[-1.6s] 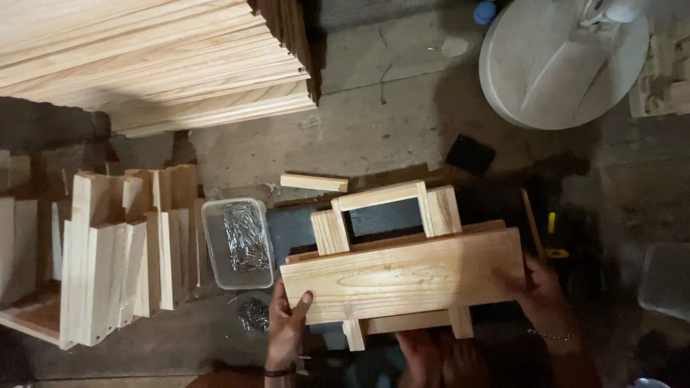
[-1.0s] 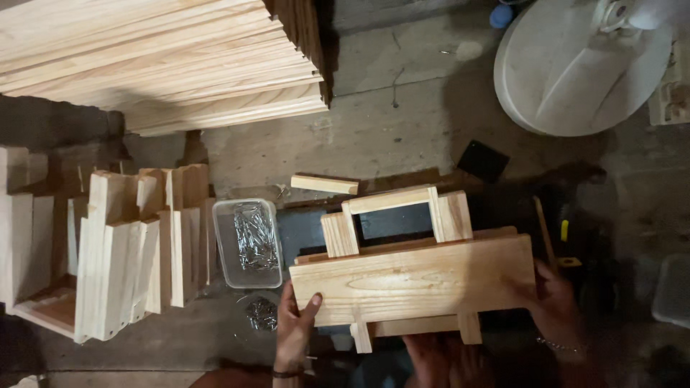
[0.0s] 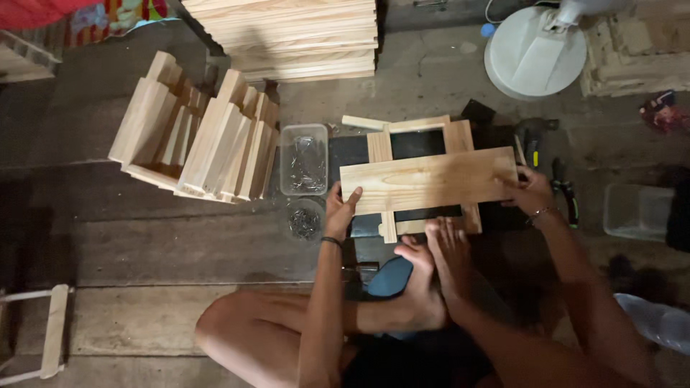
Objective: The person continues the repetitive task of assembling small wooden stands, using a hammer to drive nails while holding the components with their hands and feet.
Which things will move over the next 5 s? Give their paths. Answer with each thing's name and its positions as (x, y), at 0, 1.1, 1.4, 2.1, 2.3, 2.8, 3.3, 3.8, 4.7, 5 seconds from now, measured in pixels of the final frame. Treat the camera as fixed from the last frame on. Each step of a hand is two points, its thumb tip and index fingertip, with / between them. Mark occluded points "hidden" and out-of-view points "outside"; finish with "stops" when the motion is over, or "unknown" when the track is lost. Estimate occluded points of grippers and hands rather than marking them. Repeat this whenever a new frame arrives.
small steel nail: hidden hidden hidden hidden hidden hidden hidden (313, 163) (436, 166) (461, 148)
left hand: (362, 185)/(355, 181) (367, 172)/(360, 167) (367, 168)/(361, 164) (369, 173)/(360, 165) (358, 180)/(348, 175) (317, 187)/(317, 183) (326, 170)/(323, 159) (319, 163)/(320, 164) (437, 159)/(438, 150) (461, 152)/(466, 145)
right hand: (500, 184)/(507, 168) (507, 180)/(512, 174) (509, 187)/(513, 176) (512, 186)/(517, 171) (518, 182)/(528, 169) (423, 216)/(437, 197) (421, 211)/(437, 188) (424, 214)/(435, 201) (406, 240)/(426, 199) (411, 228)/(424, 200)

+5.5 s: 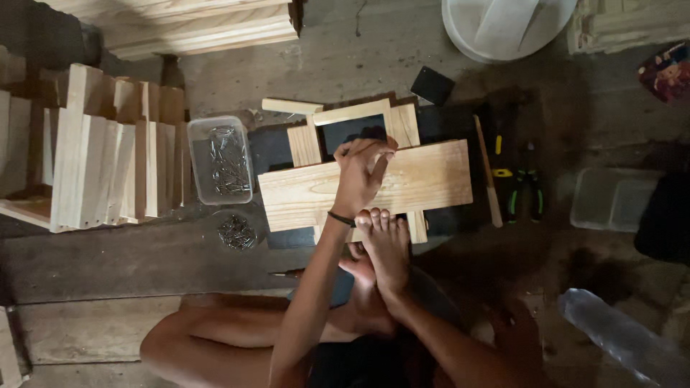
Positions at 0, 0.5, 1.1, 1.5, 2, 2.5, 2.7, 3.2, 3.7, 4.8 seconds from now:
claw hammer: hidden (494, 281) (492, 280) (491, 280) (482, 268) (457, 208) (424, 182) (440, 172) (425, 174) (459, 198)
left hand: (390, 155)/(394, 154) (391, 156)/(393, 154) (389, 153)/(395, 145) (390, 155)/(395, 153) (389, 155)/(393, 154) (389, 155)/(394, 150) (388, 156)/(393, 149) (374, 146)/(370, 146) (372, 139)/(367, 150) (371, 147)/(367, 148)
right hand: (340, 241)/(360, 229) (349, 234)/(360, 228) (349, 235)/(358, 211) (345, 241)/(363, 209) (361, 234)/(369, 209) (388, 232)/(383, 215) (425, 213)/(431, 174) (440, 198)/(447, 163) (422, 208)/(428, 174) (382, 244)/(388, 223)

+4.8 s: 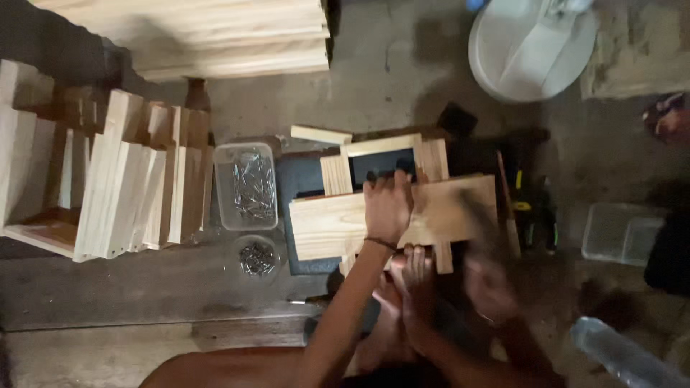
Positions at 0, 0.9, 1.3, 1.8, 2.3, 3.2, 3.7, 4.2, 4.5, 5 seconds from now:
claw hammer: (480, 221) (477, 220) (478, 237) (475, 237) (439, 237) (427, 236) (427, 234) (426, 233) stops
small steel nail: hidden hidden hidden hidden hidden (290, 221) (292, 225) (289, 224) (340, 189) (346, 181)
left hand: (409, 174)/(403, 174) (407, 174)/(405, 178) (374, 207)/(379, 201) (409, 222)/(409, 207) (377, 208)/(391, 207) (293, 225)/(293, 229) (294, 228)/(294, 230) (292, 223)/(290, 224) (337, 195)/(338, 188) (335, 187)/(346, 186)
right hand: (402, 263)/(409, 243) (469, 250)/(486, 233) (473, 263)/(488, 247) (471, 263)/(484, 246) (447, 260)/(450, 253) (437, 262)/(439, 247) (438, 261)/(440, 247) (437, 259)/(438, 245) (440, 263)/(441, 245) (438, 257)/(440, 244)

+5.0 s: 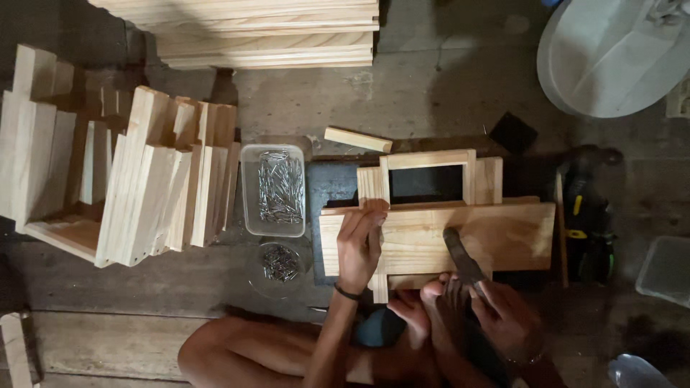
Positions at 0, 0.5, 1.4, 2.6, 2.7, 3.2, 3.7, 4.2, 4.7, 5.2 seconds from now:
claw hammer: (466, 263) (470, 262) (446, 271) (399, 263) (409, 269) (470, 312) (511, 386) (514, 360) (522, 354) (524, 359)
small steel nail: (385, 213) (383, 221) (374, 223) hidden hidden hidden hidden hidden hidden hidden
small steel nail: hidden hidden hidden hidden hidden hidden hidden hidden (394, 240) (421, 260)
left hand: (373, 220)/(385, 219) (375, 225)/(385, 218) (371, 223)/(376, 217) (361, 227)/(360, 217) (359, 224)/(358, 216) (353, 230)/(353, 227) (288, 216)/(280, 199) (288, 212)/(284, 208) (379, 255)/(392, 242) (415, 271)/(421, 263)
right hand: (475, 296)/(480, 283) (473, 294)/(478, 275) (451, 299)/(455, 278) (415, 293)/(413, 281) (420, 292)/(418, 277) (471, 347)/(481, 328) outside/(523, 387) (516, 380)/(525, 364) (520, 373)/(528, 352) (520, 373)/(527, 350)

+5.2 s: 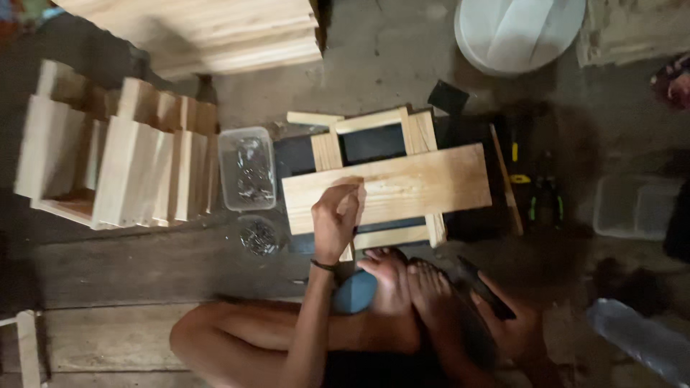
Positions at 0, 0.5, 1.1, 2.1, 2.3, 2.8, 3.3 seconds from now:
claw hammer: (479, 285) (473, 281) (473, 287) (467, 280) (465, 278) (463, 272) (450, 243)
small steel nail: (359, 186) (413, 199) (419, 211) stops
left hand: (355, 195)/(361, 191) (409, 203)/(415, 205) (413, 213)/(419, 202) (410, 203)/(415, 207) (409, 203)/(414, 206) (413, 204)/(418, 200) (415, 206)/(419, 205)
right hand: (476, 298)/(480, 276) (473, 297)/(478, 276) (473, 302)/(477, 281) (469, 298)/(474, 277) (470, 297)/(475, 275) (467, 292)/(473, 274) (451, 268)/(455, 246)

